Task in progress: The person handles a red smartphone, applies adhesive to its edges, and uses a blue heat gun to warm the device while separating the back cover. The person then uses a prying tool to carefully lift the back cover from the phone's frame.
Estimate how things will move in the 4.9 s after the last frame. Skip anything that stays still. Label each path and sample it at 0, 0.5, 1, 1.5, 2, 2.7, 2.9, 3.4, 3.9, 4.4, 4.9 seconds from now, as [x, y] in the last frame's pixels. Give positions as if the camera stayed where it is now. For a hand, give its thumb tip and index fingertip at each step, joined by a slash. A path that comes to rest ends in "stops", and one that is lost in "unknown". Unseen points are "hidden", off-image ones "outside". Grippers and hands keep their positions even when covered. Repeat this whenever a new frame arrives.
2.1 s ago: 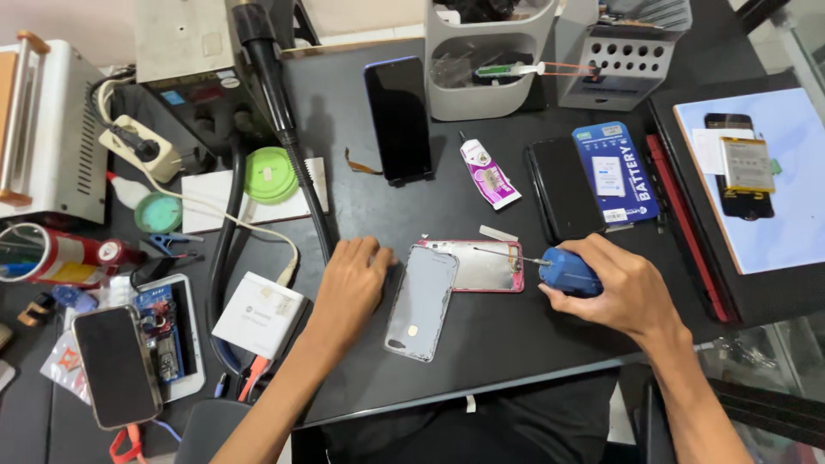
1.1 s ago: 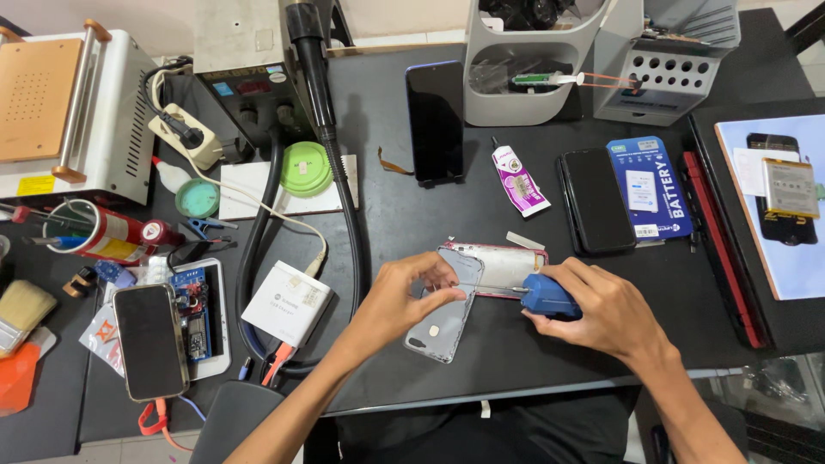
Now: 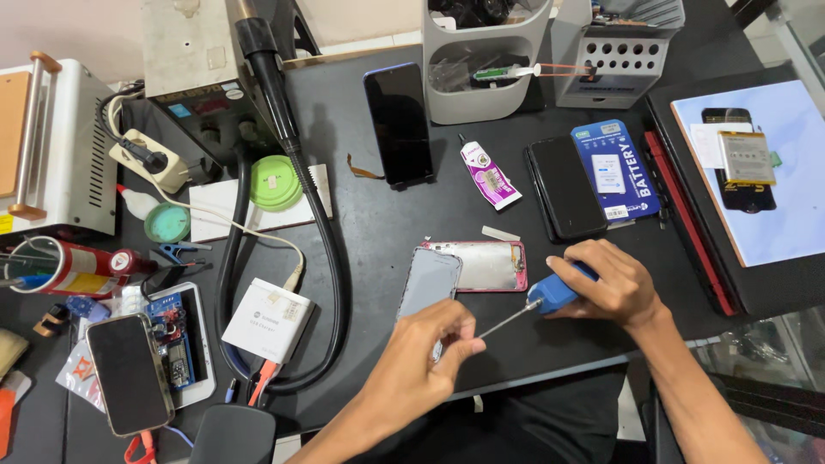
blue rotary glue remover tool: [556, 290] [561, 266] [524, 276] [529, 284] [541, 282] [536, 282] [529, 291] [530, 294] [530, 292] [536, 292] [568, 276]
left hand: [482, 341]/[462, 338] [411, 288]/[403, 280] [434, 290]/[423, 268] [446, 306]/[429, 301] [455, 319]/[439, 314] [441, 296]/[429, 262] [443, 299]/[434, 281] [445, 303]/[432, 284] [445, 300]/[431, 295] [449, 309]/[433, 306] [393, 268]/[384, 266]
right hand: [542, 302]/[553, 261] [544, 279]/[562, 239] [511, 296]/[516, 252] [517, 304]/[522, 258] [537, 297]/[531, 249] [519, 303]/[527, 260] [515, 315]/[519, 270] [515, 320]/[521, 273] [516, 320]/[520, 273] [522, 317]/[526, 274] [549, 294]/[560, 255]

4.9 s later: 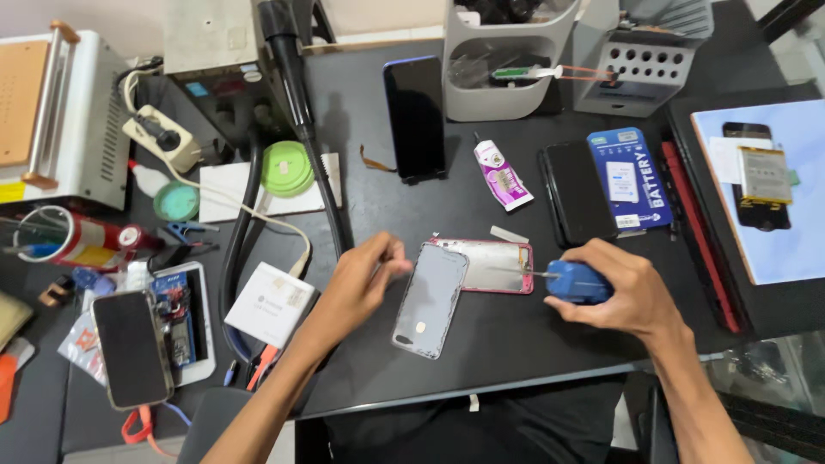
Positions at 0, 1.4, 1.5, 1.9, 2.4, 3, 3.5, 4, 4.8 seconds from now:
blue rotary glue remover tool: [575, 281] [507, 311] [509, 313] [509, 312] [511, 313] [507, 313] [510, 310] [498, 312] [493, 314]
gray phone back cover: [431, 300] [403, 256] [407, 256] [410, 260] [409, 259] [410, 258] [405, 256] [406, 259] [411, 263]
left hand: [400, 266]/[391, 264] [387, 260]/[388, 237] [389, 263]/[385, 230] [391, 264]/[398, 235] [390, 264]/[395, 235] [390, 263]/[396, 234] [384, 260]/[390, 231] [387, 264]/[394, 234] [390, 264]/[398, 236]
right hand: [555, 298]/[568, 259] [497, 332]/[497, 290] [498, 332]/[498, 289] [502, 333]/[499, 286] [506, 333]/[501, 287] [498, 334]/[496, 288] [503, 330]/[502, 284] [490, 334]/[487, 287] [485, 336]/[486, 289]

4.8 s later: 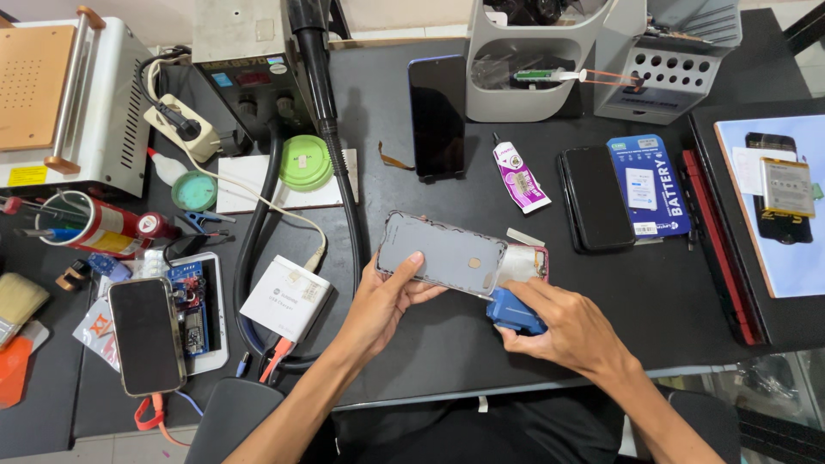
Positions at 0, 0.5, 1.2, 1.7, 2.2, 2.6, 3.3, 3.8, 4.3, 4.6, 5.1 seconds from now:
blue rotary glue remover tool: [514, 312] [513, 312] [515, 312] [536, 303] [525, 308] [522, 311] [521, 304] [522, 303] [532, 285] [531, 267] [529, 268]
gray phone back cover: [441, 254] [441, 253] [440, 252] [446, 247] [452, 259] [450, 261] [452, 256] [456, 252] [463, 237] [462, 222] [464, 217]
left hand: [417, 254]/[425, 227] [418, 255]/[425, 227] [409, 248]/[425, 228] [414, 252]/[414, 232] [422, 260]/[422, 239] [421, 259]/[422, 242] [422, 257]/[421, 235] [426, 255]/[427, 235] [434, 237]/[435, 217] [432, 222]/[433, 204] [434, 221]/[432, 201]
right hand: [505, 333]/[508, 286] [505, 334]/[508, 289] [505, 332]/[507, 289] [527, 323]/[528, 280] [516, 329]/[516, 285] [514, 330]/[512, 290] [512, 325]/[516, 283] [511, 324]/[514, 283] [521, 305]/[525, 261] [521, 288]/[523, 246] [517, 290]/[522, 241]

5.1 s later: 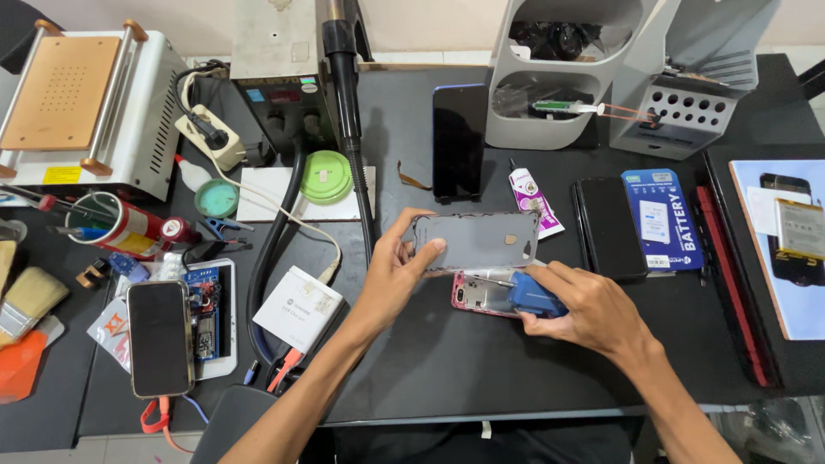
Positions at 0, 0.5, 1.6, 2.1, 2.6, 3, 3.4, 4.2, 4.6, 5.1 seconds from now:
blue rotary glue remover tool: [535, 295] [538, 299] [540, 278] [545, 268] [531, 296] [528, 302] [530, 311] [525, 310] stops
gray phone back cover: [474, 241] [455, 218] [386, 230] [412, 205] [402, 222] [390, 233] [401, 239] [420, 245] stops
left hand: [444, 243]/[443, 223] [427, 236]/[412, 222] [414, 248]/[426, 225] [445, 222]/[453, 197] [437, 243]/[450, 219] [426, 263]/[440, 241] [426, 273]/[440, 255] [424, 287]/[441, 271] stops
right hand: [523, 317]/[529, 268] [522, 320]/[525, 277] [526, 288]/[538, 247] [530, 287]/[540, 238] [515, 311]/[525, 267] [515, 318]/[524, 277] [518, 327]/[526, 283] stops

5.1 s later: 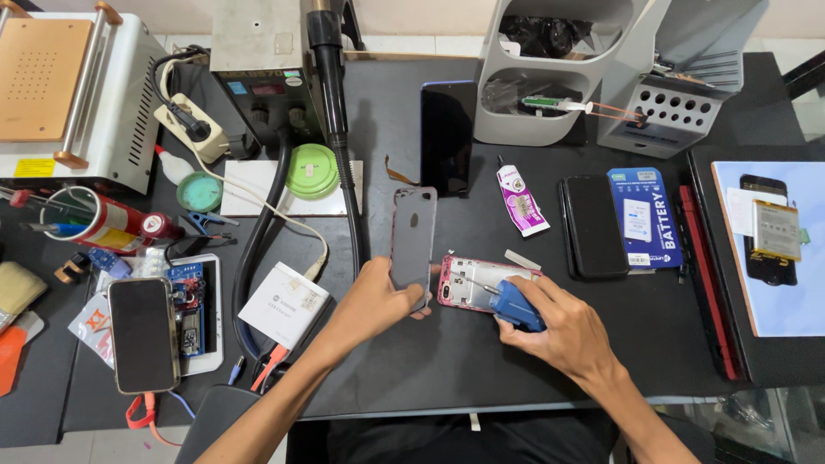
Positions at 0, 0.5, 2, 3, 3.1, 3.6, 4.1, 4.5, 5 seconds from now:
gray phone back cover: [412, 247] [403, 241] [399, 237] [398, 241] [397, 243] [384, 233] [374, 240] stops
left hand: [417, 290]/[436, 271] [416, 279]/[428, 266] [408, 278]/[419, 266] [411, 279]/[430, 262] [408, 280]/[428, 263] [406, 267]/[428, 248] [415, 261]/[428, 235] stops

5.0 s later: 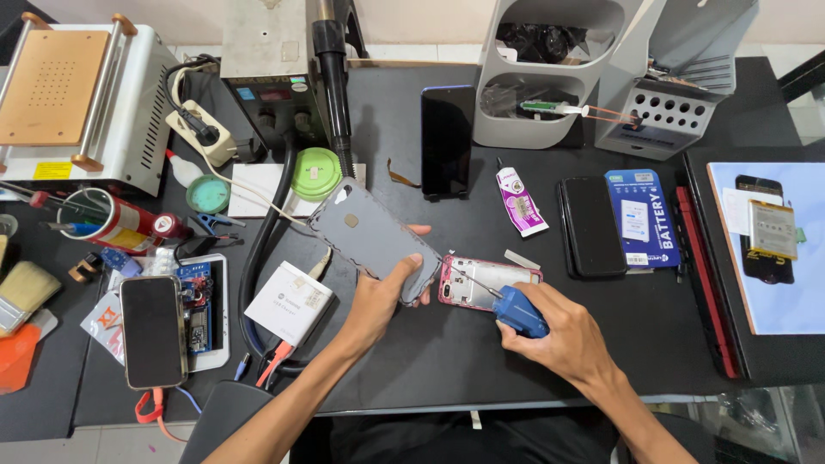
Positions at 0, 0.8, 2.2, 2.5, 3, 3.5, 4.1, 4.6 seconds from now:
blue rotary glue remover tool: [518, 312] [517, 314] [514, 318] [511, 324] stops
gray phone back cover: [375, 241] [376, 241] [391, 237] [397, 240] [404, 245] stops
left hand: [417, 257]/[425, 231] [419, 258]/[429, 232] [415, 273]/[431, 245] [414, 278]/[435, 249] [418, 281]/[441, 257] stops
right hand: [505, 327]/[517, 288] [502, 330]/[515, 288] [502, 335]/[509, 294] [501, 343]/[502, 303] [503, 344]/[504, 301] [506, 347]/[507, 302] [504, 349]/[503, 304] [502, 350]/[501, 305]

